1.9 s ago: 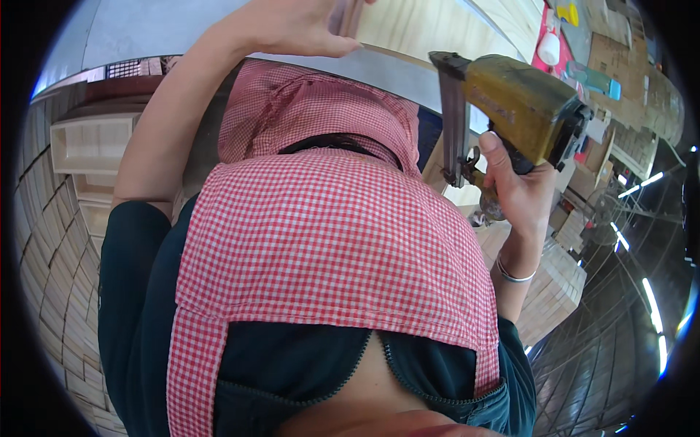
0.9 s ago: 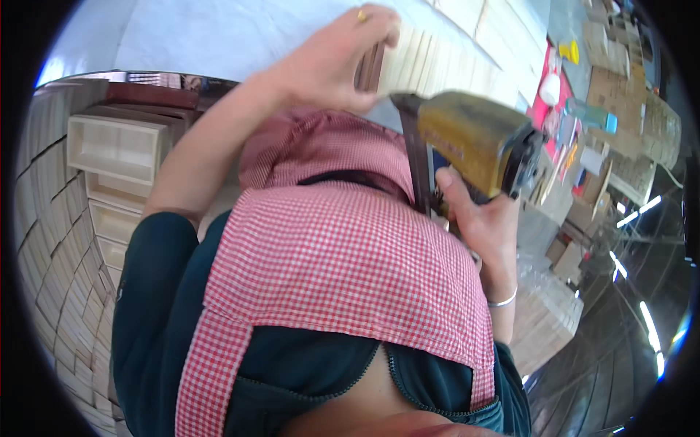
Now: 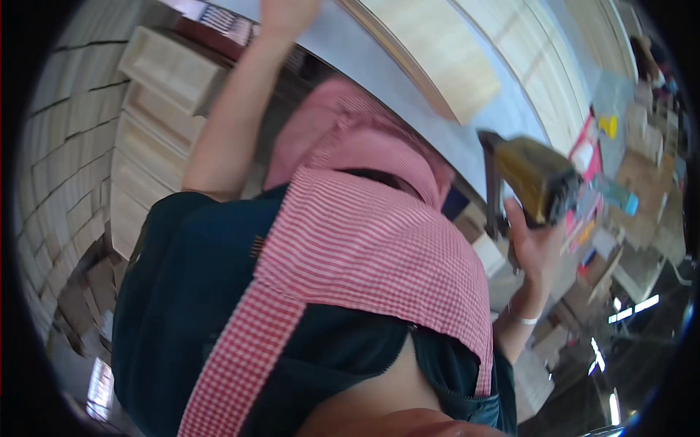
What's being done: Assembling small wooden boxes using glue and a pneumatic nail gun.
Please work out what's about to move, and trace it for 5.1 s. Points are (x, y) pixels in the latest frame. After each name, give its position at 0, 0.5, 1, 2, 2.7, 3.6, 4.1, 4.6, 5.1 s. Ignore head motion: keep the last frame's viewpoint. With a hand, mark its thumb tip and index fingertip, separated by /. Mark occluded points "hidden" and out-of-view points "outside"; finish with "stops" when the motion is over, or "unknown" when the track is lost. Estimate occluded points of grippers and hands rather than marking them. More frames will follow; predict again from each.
yellow pneumatic nail gun: (530, 180) (522, 165) (526, 165) (548, 150) (544, 149) (556, 201) (553, 193) (542, 185) (540, 176)
wooden box with base: (421, 49) (421, 49) (421, 49) (421, 49) (421, 49) (456, 80) (454, 75) (492, 101) (492, 96)
left hand: outside (295, 5)/(289, 2) outside outside outside (487, 127)/(492, 99) (476, 134)/(486, 103) (440, 112)/(442, 86) (441, 121)/(452, 84)
right hand: (510, 201)/(529, 185) (503, 196)/(518, 185) (510, 187)/(521, 183) (528, 177)/(544, 160) (520, 173)/(532, 167) (538, 211)/(538, 217) (534, 203)/(533, 212) (518, 200)/(524, 201) (515, 188)/(517, 193)

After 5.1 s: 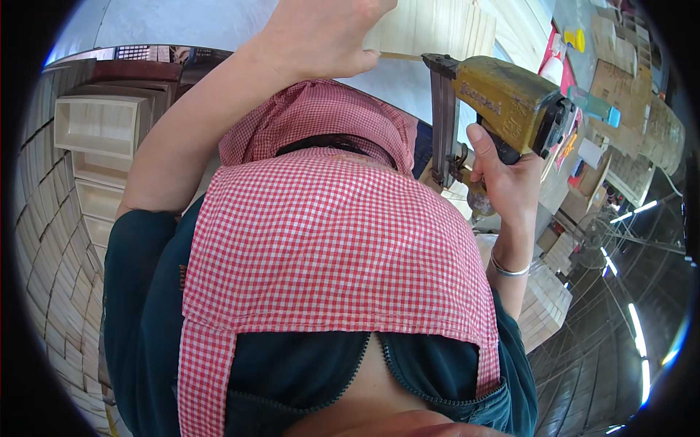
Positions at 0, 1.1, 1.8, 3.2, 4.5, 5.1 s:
yellow pneumatic nail gun: (503, 106) (420, 84) (418, 68) (539, 115) (521, 123) (521, 123)
wooden box with base: (421, 27) (302, 19) (301, 3) (332, 52) (346, 9) (372, 23)
left hand: (372, 67)/(375, 23) (315, 66)/outside (318, 58)/outside outside/(251, 31) outside outside/(240, 4)
right hand: (475, 125)/(480, 128) (387, 133)/(422, 95) (386, 120)/(424, 85) (523, 129)/(538, 123) (245, 35)/outside (235, 22)/outside

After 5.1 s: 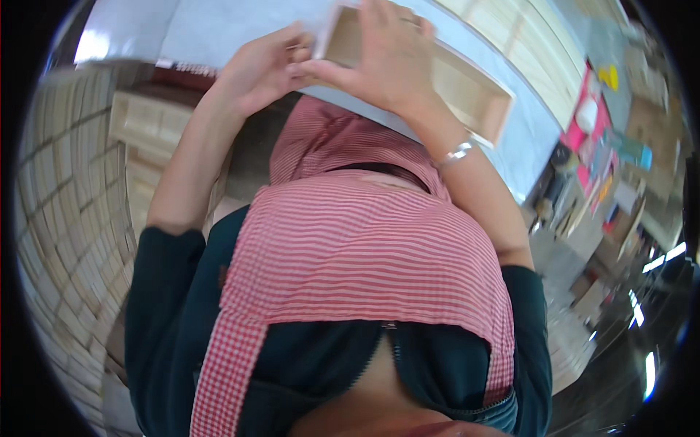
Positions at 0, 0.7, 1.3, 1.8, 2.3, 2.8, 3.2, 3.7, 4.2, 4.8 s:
yellow pneumatic nail gun: (555, 169) (555, 169) (555, 169) (555, 169) (555, 169) (555, 169) (555, 169) (556, 156) (635, 180) hidden
wooden box with base: (424, 76) (420, 70) (447, 93) (433, 85) (438, 89) (443, 94) (481, 90) (623, 141) (625, 154) (625, 109)
left hand: (299, 25)/(306, 42) (281, 13)/(300, 21) (461, 111)/(452, 76) (476, 123)/(476, 101) (465, 134)/(500, 110) (471, 132)/(477, 107) (506, 125)/(483, 120) (623, 99)/(570, 97) (614, 110)/(615, 99) (603, 102)/(612, 98)
right hand: (303, 61)/outside (320, 33)/(362, 4) (502, 105)/(489, 103) (483, 99)/(476, 101) (478, 107)/(481, 100) (495, 125)/(492, 119) (549, 161)/(556, 155) (544, 172)/(561, 171) (614, 203)/(623, 197) (685, 204)/(685, 176)

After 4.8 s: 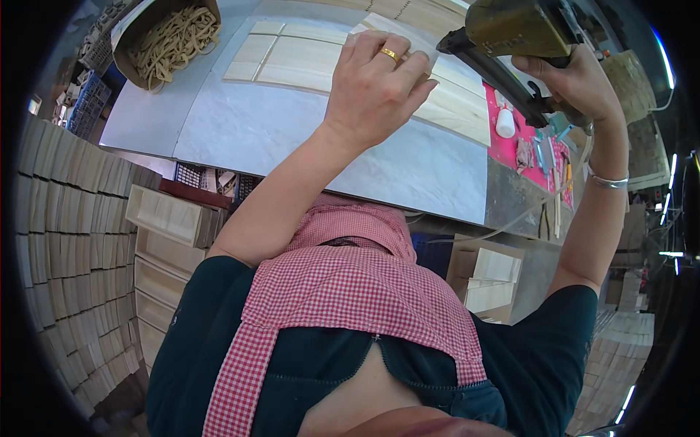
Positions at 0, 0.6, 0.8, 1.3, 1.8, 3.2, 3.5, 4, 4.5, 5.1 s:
yellow pneumatic nail gun: (520, 38) (516, 49) (519, 54) (513, 55) (511, 57) (511, 180) (503, 184) stops
wooden box with base: (392, 60) (396, 61) (398, 64) (391, 64) (393, 64) (236, 117) (233, 122) (158, 258) (160, 251) (157, 206)
folding wooden side frame: (326, 72) (326, 72) (326, 72) (326, 72) (326, 72) (326, 72) (326, 72) (326, 72) (326, 72) (339, 98)
left hand: (424, 77)/(418, 68) (426, 81)/(423, 60) (428, 82)/(424, 63) (426, 84)/(421, 58) (430, 85)/(424, 62) (207, 108)/(171, 121) (232, 149)/(219, 154) (157, 279)/(157, 275) (167, 276)/(167, 275) (202, 143)/(191, 118)
right hand: (511, 56)/(516, 51) (503, 63)/(513, 58) (512, 70)/(518, 62) (508, 83)/(508, 63) (511, 80)/(509, 71) (512, 197)/(525, 186) (512, 171)/(524, 165) (470, 145)/(478, 136) (442, 141)/(446, 129) (441, 145)/(440, 132)

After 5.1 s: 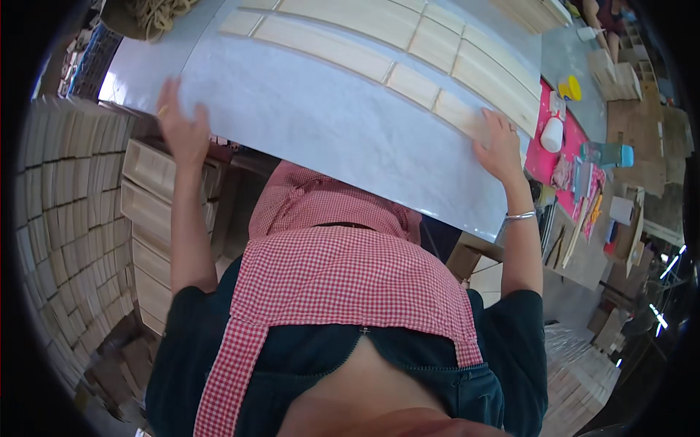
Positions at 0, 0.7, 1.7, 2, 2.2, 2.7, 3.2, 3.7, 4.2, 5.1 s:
folding wooden side frame: (366, 63) (418, 65) (368, 103) (366, 102) (367, 102) (363, 100) (382, 97) (376, 92) (372, 93) (355, 103)
left hand: (196, 104)/(182, 78) (252, 62)/(265, 49) (312, 82)/(325, 55) (315, 87)/(323, 55) (317, 97)/(323, 58) (307, 124)/(325, 60) (293, 121)/(318, 70) (285, 128)/(303, 71) (283, 128)/(301, 69) (281, 119)/(301, 56)
right hand: (481, 139)/(483, 123) (508, 144)/(513, 146) (376, 135)/(393, 129) (380, 128)/(397, 124) (378, 125)/(398, 121) (378, 128)/(397, 124) (456, 145)/(495, 117) (441, 129)/(462, 79) (439, 131)/(454, 78) (425, 170)/(450, 119)

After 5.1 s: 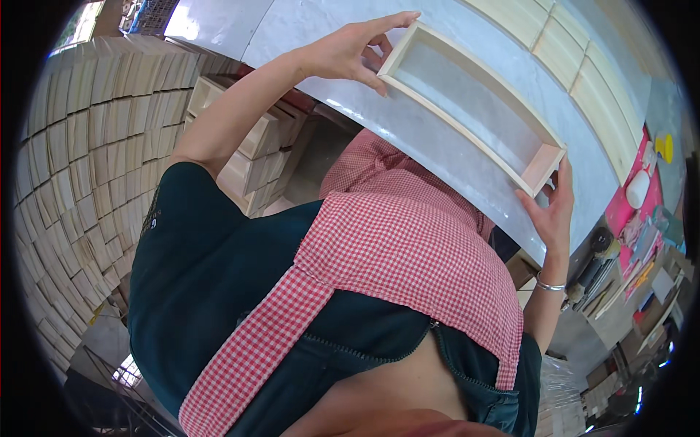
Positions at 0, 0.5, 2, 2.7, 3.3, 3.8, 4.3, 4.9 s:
folding wooden side frame: (476, 104) (478, 105) (510, 124) (502, 127) (511, 127) stops
tan rubber band: hidden hidden hidden hidden (432, 3) (546, 204) (503, 172) (519, 112)
left hand: (385, 92)/(419, 27) (398, 92)/(429, 47) (424, 111)/(460, 43) outside outside (524, 202)/(525, 192) (433, 152)/(425, 113) (381, 100)/(425, 50)
right hand: (519, 189)/(558, 145) (524, 188)/(559, 146) (547, 208)/(585, 166) (546, 210)/(581, 165) (562, 219)/(585, 191) (536, 205)/(545, 191) (514, 245)/(523, 248) (546, 206)/(572, 191)

